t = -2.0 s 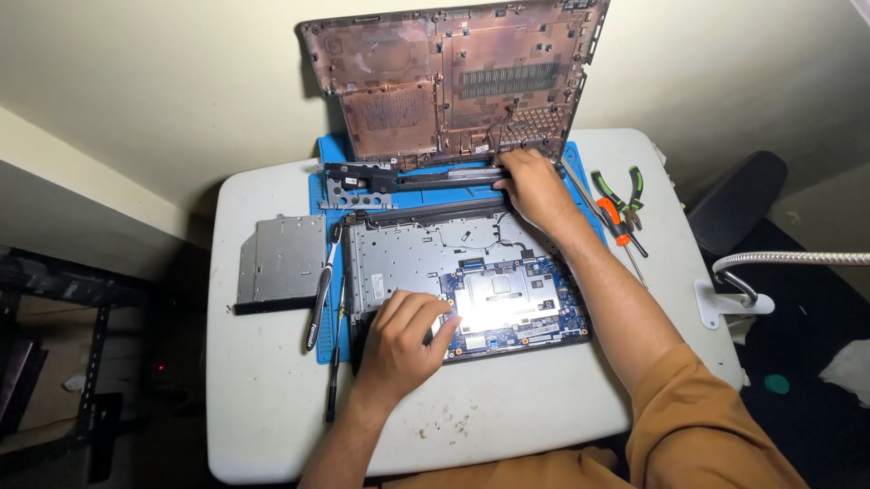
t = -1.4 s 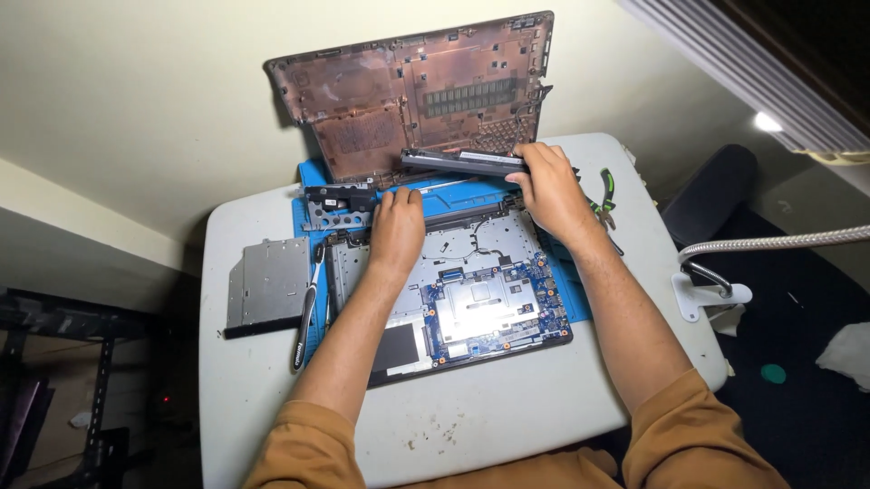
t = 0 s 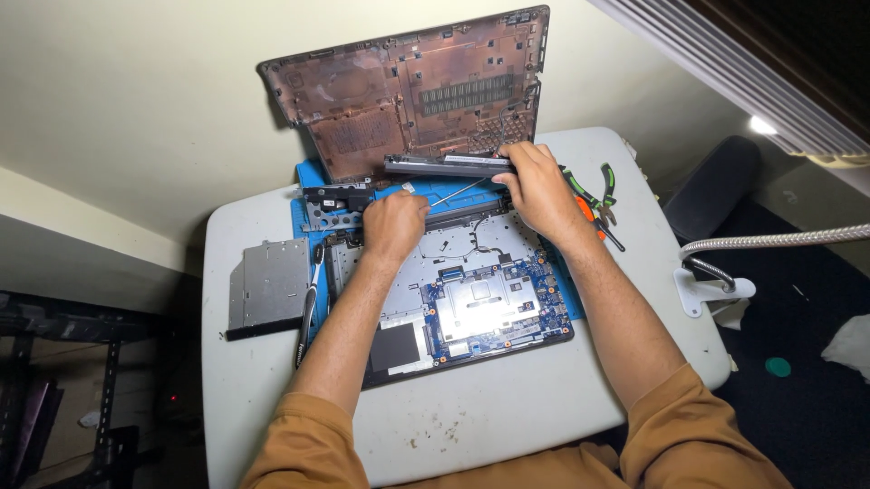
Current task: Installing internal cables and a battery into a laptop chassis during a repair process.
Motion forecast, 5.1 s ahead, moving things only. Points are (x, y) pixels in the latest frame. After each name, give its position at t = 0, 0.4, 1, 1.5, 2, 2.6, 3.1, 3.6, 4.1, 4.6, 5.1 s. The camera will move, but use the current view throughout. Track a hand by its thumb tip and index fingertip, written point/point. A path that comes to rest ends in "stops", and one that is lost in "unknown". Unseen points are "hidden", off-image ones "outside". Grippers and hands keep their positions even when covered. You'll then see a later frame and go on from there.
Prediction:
long black laptop battery: (461, 167) (457, 171) (451, 177) (447, 174) (452, 178) (447, 186) (453, 182) stops
small green and white Wi-Fi card: (408, 187) (407, 189) hidden hidden hidden (424, 279) (407, 288) (432, 282) (431, 280) (445, 277) (453, 274)
black and white toothbrush: (310, 303) (310, 303) (310, 303) (310, 303) (310, 303) (310, 303) (310, 303) (310, 303) (310, 294) (407, 323) (412, 321)
left hand: (424, 210)/(425, 213) (398, 211)/(400, 198) (432, 213)/(424, 195) (441, 207)/(424, 200) (440, 223)/(428, 208) (420, 294)/(425, 280) (406, 300)/(390, 277) (328, 351)/(319, 374) (299, 336)/(295, 325) (392, 343)/(387, 361) (398, 340)/(395, 359)
right hand: (496, 174)/(500, 154) (492, 177)/(495, 157) (486, 184)/(488, 162) (483, 184)/(486, 162) (483, 184)/(484, 164) (470, 192)/(470, 172) (442, 223)/(447, 211) (438, 283)/(438, 271) (434, 283)/(432, 269) (445, 283)/(442, 270) (450, 282)/(448, 263)

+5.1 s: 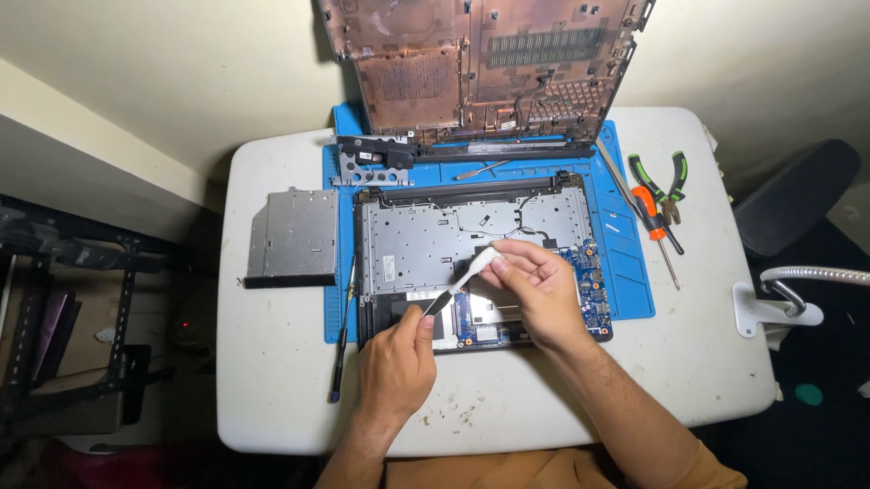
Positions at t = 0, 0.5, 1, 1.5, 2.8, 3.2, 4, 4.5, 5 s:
small green and white Wi-Fi card: (496, 258) (507, 271) (487, 289) (512, 260) (576, 223) (569, 224) (567, 226) (565, 227) (560, 230)
black and white toothbrush: (442, 300) (440, 301) (422, 289) (329, 245) (338, 260) stops
thin black antenna cable: (500, 235) (500, 235) (500, 235) (500, 235) (528, 232) stops
left hand: (426, 321)/(420, 339) (418, 326)/(409, 349) (402, 310)/(393, 327) (315, 287)/(325, 286) (521, 222)/(532, 197) (530, 224)/(533, 222) (525, 220)/(532, 219) (525, 227)/(529, 226) (524, 223)/(527, 226)
right hand: (491, 267)/(491, 245) (489, 276)/(501, 255) (475, 302)/(470, 287) (513, 262)/(504, 249) (577, 227)/(575, 203) (573, 228)/(568, 211) (570, 231)/(564, 212) stops

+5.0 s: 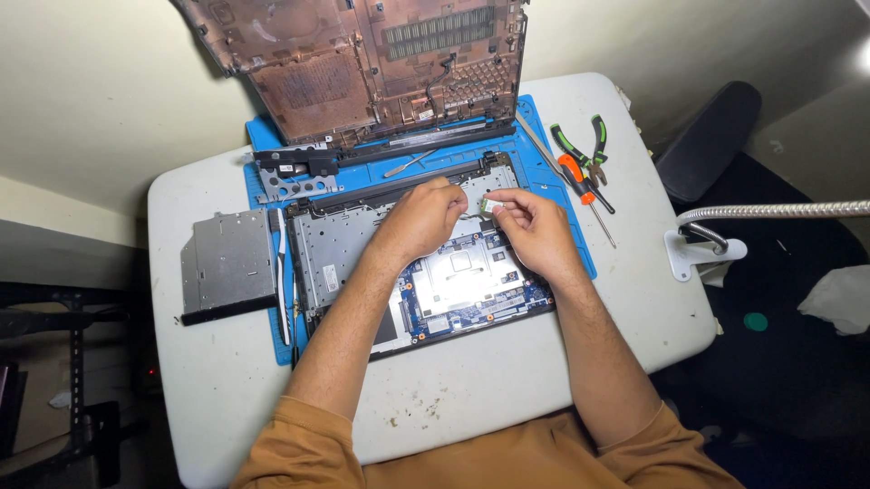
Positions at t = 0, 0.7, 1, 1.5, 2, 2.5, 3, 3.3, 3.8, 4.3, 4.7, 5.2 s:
small green and white Wi-Fi card: (491, 208) (487, 209) (485, 209) (479, 207) (473, 210) stops
right hand: (496, 211)/(488, 195) (494, 213)/(485, 198) (494, 212)/(484, 197) (481, 212)/(475, 202) (476, 213)/(469, 205) stops

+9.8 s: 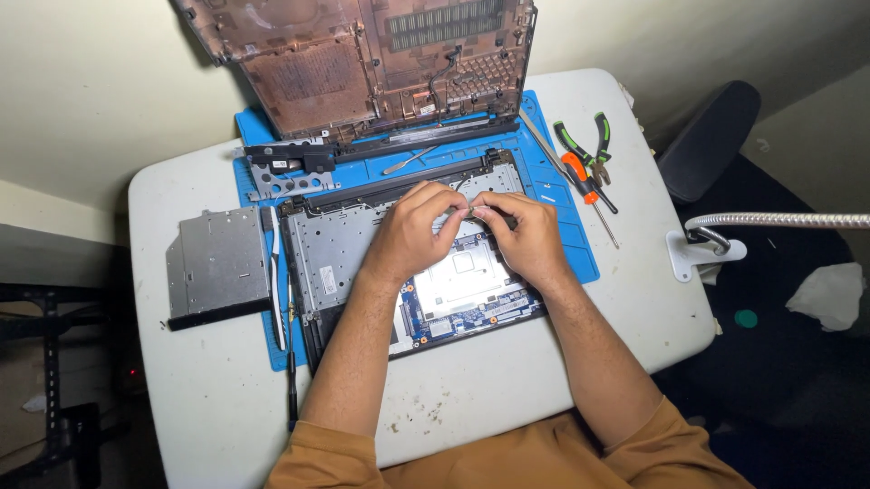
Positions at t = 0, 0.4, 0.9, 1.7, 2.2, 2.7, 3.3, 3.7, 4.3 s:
left hand: (463, 210)/(469, 210) (463, 211)/(467, 210) (464, 212)/(468, 214) (459, 210)/(462, 211) (463, 225)/(463, 222) (465, 218)/(470, 215) (460, 216)/(458, 216) (462, 214)/(451, 219) (461, 215)/(447, 220)

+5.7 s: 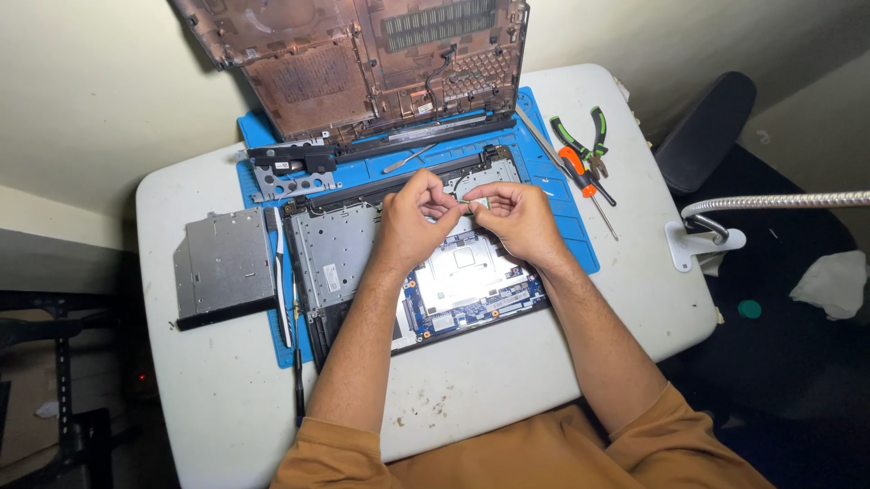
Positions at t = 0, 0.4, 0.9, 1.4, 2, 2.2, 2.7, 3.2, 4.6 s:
small green and white Wi-Fi card: (476, 206) (482, 204) (467, 208) (469, 214) (465, 210) (466, 208) (458, 207) (467, 213) (465, 219)
thin black antenna cable: (464, 212) (441, 216) (434, 220) (445, 222) (445, 218) (447, 215) (448, 208) (454, 210) (455, 213)
left hand: (459, 210)/(440, 203) (436, 187)/(424, 183) (390, 211)/(397, 202) (432, 229)/(437, 221) (435, 223)/(439, 221) (438, 221)/(445, 216) (447, 219)/(451, 200) (449, 211)/(454, 207) (446, 211)/(456, 206)
right hand: (468, 211)/(465, 195) (479, 211)/(475, 197) (471, 210)/(464, 198) (471, 214)/(459, 206) (460, 210)/(455, 205) (460, 206)/(454, 201) (461, 210)/(466, 197) (475, 218)/(469, 195) (474, 221)/(484, 183)

